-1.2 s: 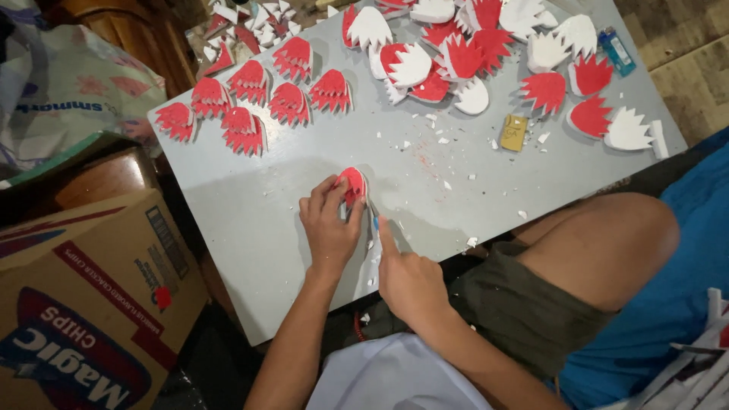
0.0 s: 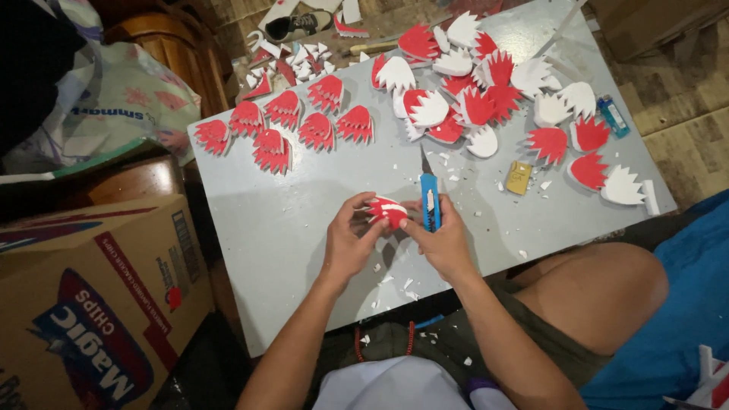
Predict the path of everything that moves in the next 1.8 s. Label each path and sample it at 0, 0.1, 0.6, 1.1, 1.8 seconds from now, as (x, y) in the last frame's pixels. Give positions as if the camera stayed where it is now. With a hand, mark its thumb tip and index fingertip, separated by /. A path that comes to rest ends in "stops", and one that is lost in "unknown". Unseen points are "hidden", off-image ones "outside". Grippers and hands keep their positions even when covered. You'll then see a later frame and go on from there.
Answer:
right hand: (400, 221)/(420, 208) (400, 224)/(419, 207) (391, 219)/(408, 205) (411, 208)/(419, 195) (411, 211)/(417, 198)

